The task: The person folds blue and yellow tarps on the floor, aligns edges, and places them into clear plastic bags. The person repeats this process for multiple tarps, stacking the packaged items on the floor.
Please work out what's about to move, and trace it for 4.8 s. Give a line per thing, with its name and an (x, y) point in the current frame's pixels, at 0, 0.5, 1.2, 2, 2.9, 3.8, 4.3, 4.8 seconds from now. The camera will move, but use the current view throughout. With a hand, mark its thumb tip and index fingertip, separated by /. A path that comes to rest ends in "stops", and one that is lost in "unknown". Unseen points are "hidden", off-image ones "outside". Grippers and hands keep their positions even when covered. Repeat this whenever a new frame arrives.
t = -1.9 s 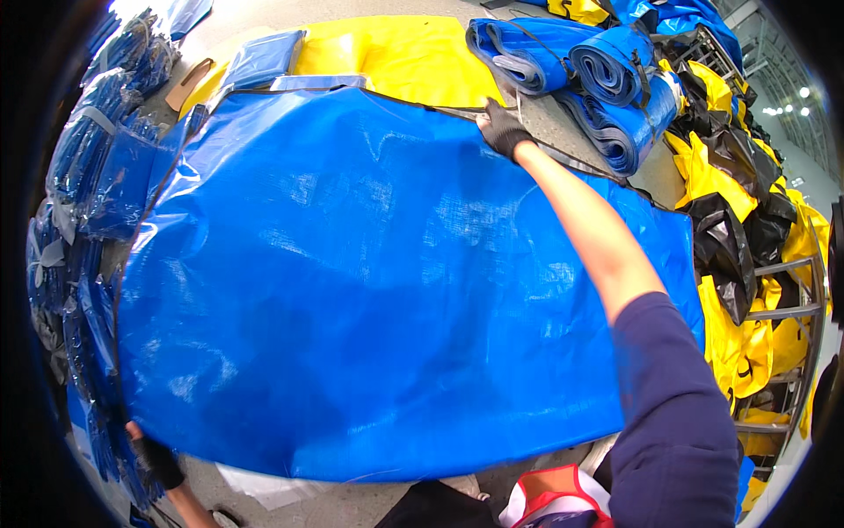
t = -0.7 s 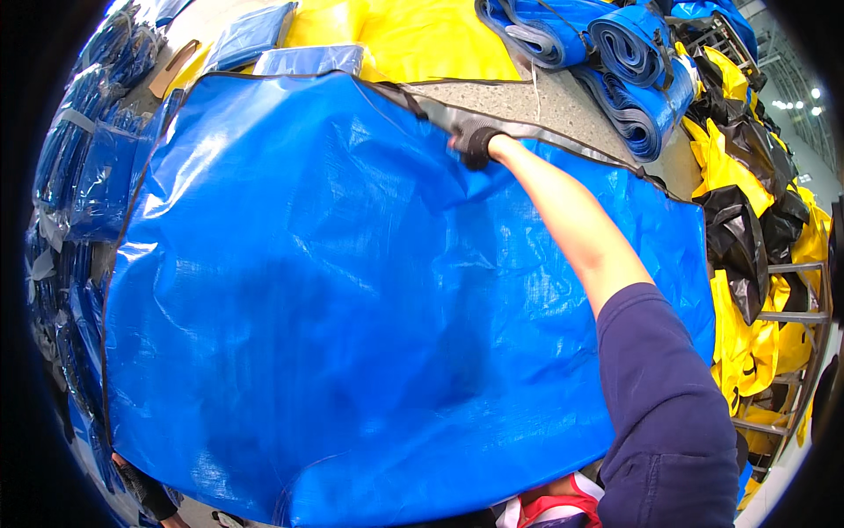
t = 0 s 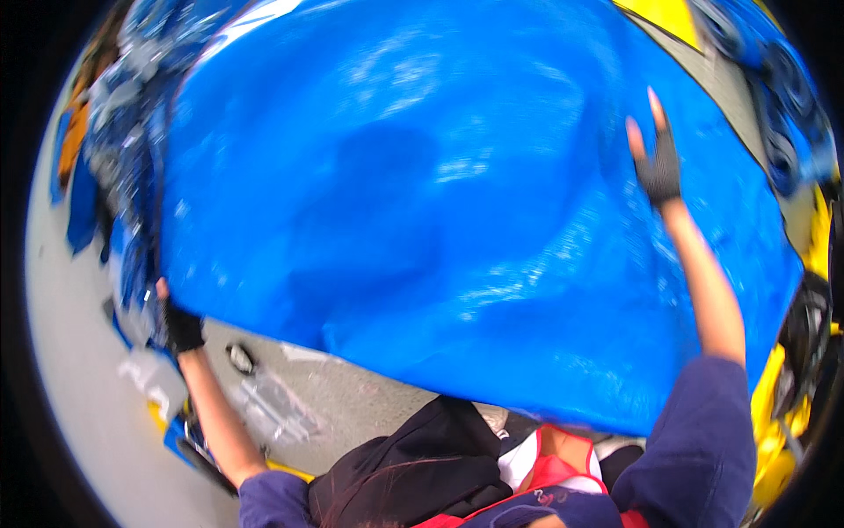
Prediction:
blue tarp bag with black trim: (442, 198) (439, 206) (625, 271) (639, 371) (620, 305) (661, 333) (711, 333) (686, 289)
left hand: (161, 283)/(174, 264) (142, 253)/(145, 251) (479, 320)/(494, 274) (339, 429)/(327, 389) (505, 370)/(544, 343) (718, 244)/(729, 216) (655, 330)/(680, 317) (693, 229)/(669, 208)
right hand: (622, 139)/(653, 99) (592, 315)/(612, 281) (684, 388)/(708, 375) (661, 503)/(665, 486) (607, 438)/(603, 416) (676, 309)/(676, 274) (761, 388)/(765, 382) (749, 238)/(750, 231)

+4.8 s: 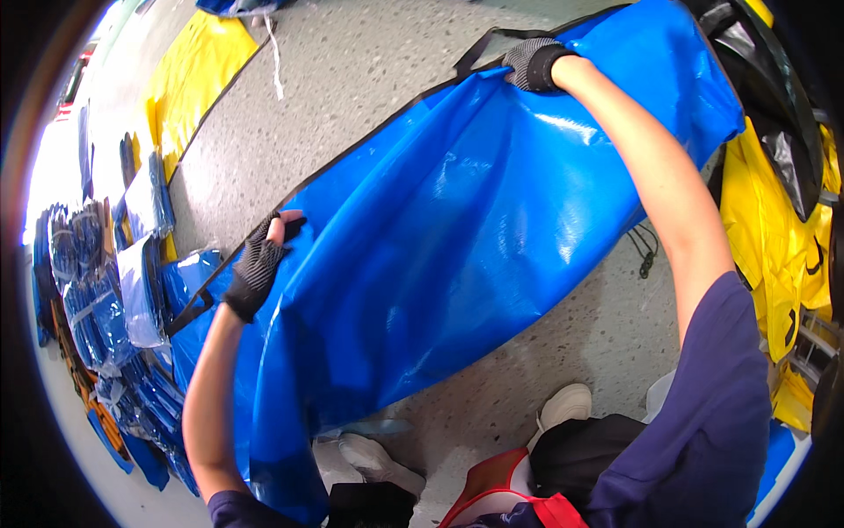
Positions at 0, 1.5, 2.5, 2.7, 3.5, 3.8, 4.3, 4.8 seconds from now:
blue tarp bag with black trim: (442, 244) (596, 304) (531, 194) (518, 193) (608, 166) (566, 167) (552, 172) (524, 196)
left hand: (315, 237)/(320, 225) (257, 508)/(256, 483) (518, 291)/(501, 248) (509, 291)/(488, 250) (591, 279)/(599, 234) (602, 293)/(600, 239) (614, 285)/(616, 250) (619, 274)/(617, 228)
right hand: (511, 75)/(513, 65) (744, 284)/(747, 275) (632, 278)/(630, 237) (711, 302)/(679, 269) (715, 107)/(696, 85) (684, 83)/(677, 80) (637, 35)/(638, 34) (683, 128)/(681, 124)

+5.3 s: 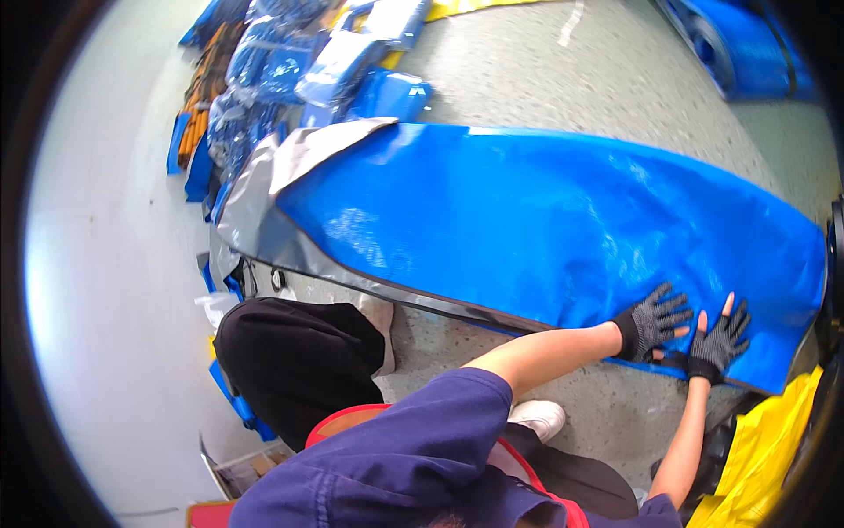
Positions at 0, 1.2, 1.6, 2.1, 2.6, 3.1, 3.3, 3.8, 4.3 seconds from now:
blue tarp bag with black trim: (547, 231) (307, 190) (245, 199) (287, 169) (274, 193) (263, 192) (275, 194) (359, 188) (413, 213)
left hand: (659, 360)/(684, 333) (321, 153)/(341, 128) (269, 158)/(268, 148) (318, 155)/(325, 150) (248, 151)/(257, 146) (221, 144)/(214, 140) (290, 161)/(304, 150) (274, 203)/(299, 202) (323, 195)/(323, 191)
right hand: (713, 309)/(742, 292) (232, 98)/(239, 87) (162, 145)/(180, 138) (251, 229)/(226, 189) (239, 133)/(248, 118) (219, 133)/(227, 97) (230, 177)/(235, 171) (325, 239)/(314, 240) (441, 238)/(444, 194)

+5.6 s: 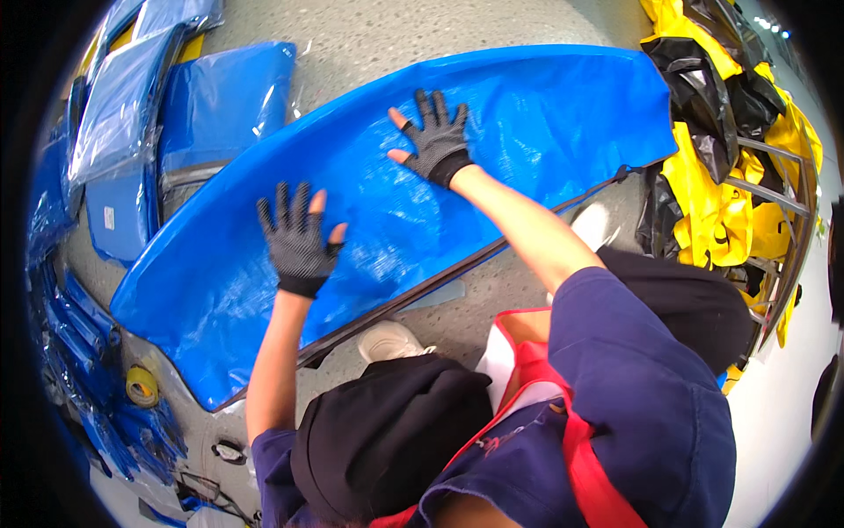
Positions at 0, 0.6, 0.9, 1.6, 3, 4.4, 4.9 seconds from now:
blue tarp bag with black trim: (389, 218) (481, 169) (529, 130) (530, 145) (431, 191) (429, 247) (567, 139)
left hand: (330, 229)/(312, 197) (448, 137)/(457, 86) (487, 104)/(484, 60) (473, 198)/(454, 164) (335, 312)/(347, 286) (255, 422)/(237, 430) (480, 157)/(490, 130)
right hand: (391, 159)/(393, 114) (557, 194)/(560, 174) (567, 154)/(563, 117) (616, 122)/(624, 107) (446, 137)/(443, 123) (582, 112)/(564, 78) (679, 119)/(673, 117)

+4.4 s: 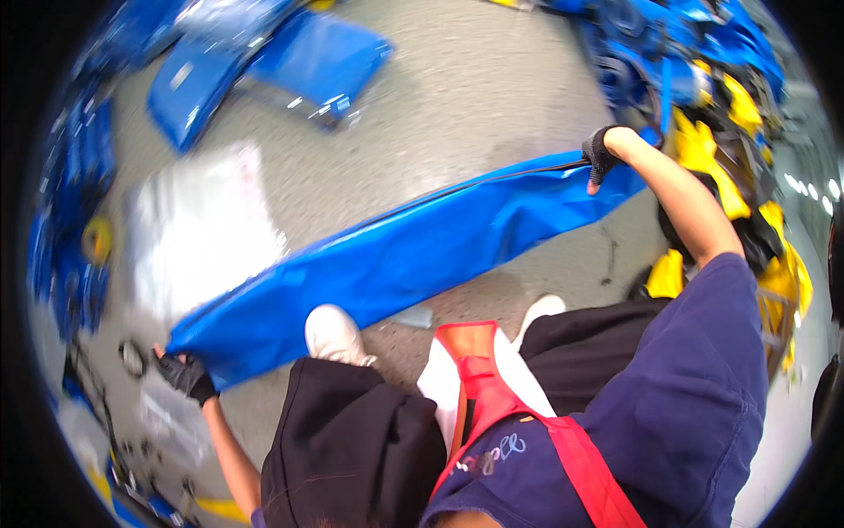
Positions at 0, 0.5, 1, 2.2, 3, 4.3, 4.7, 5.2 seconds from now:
blue tarp bag with black trim: (415, 251) (567, 215) (602, 197) (633, 211) (561, 217) (486, 243) (505, 234) (519, 196)
left hand: (175, 351)/(154, 347) (488, 201)/(503, 184) (604, 211)/(610, 196) (648, 178)/(642, 199) (574, 188)/(567, 180) (434, 236)/(425, 213) (493, 240)/(466, 212) (443, 246)/(467, 212)
right hand: (586, 192)/(580, 164) (674, 228)/(669, 227) (666, 181)/(665, 177) (674, 192)/(670, 192) (654, 190)/(650, 188) (624, 215)/(625, 217) (616, 207)/(602, 207) (574, 278)/(564, 247)

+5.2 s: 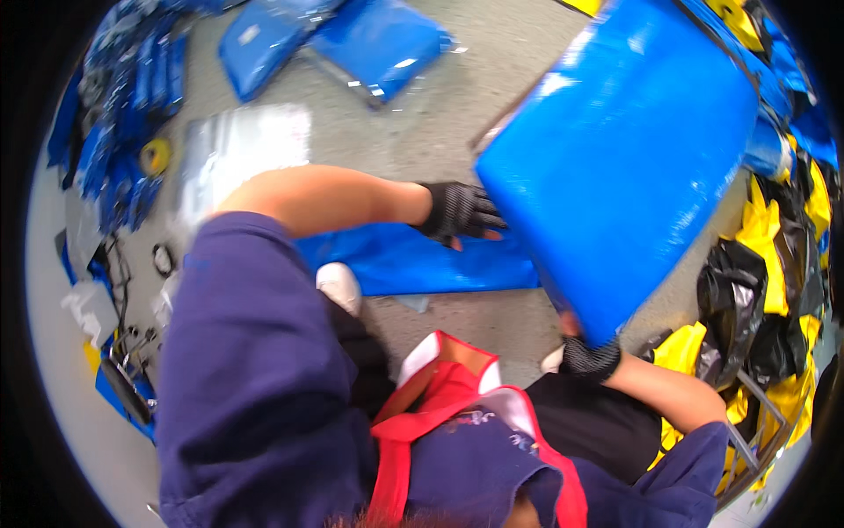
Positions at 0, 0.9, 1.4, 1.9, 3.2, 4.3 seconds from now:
blue tarp bag with black trim: (541, 224) (352, 261) (374, 260) (373, 278) (315, 279) (334, 283)
left hand: (461, 245)/(494, 221) (211, 257)/(231, 253) (234, 253)/(230, 252) (256, 257)/(247, 249) (270, 269)/(244, 263) (339, 256)/(321, 230)
right hand: (554, 324)/(557, 291) (373, 302)/(349, 288) (472, 245)/(493, 214) (555, 262)/(582, 251) (274, 243)/(272, 223) (267, 254)/(248, 251)

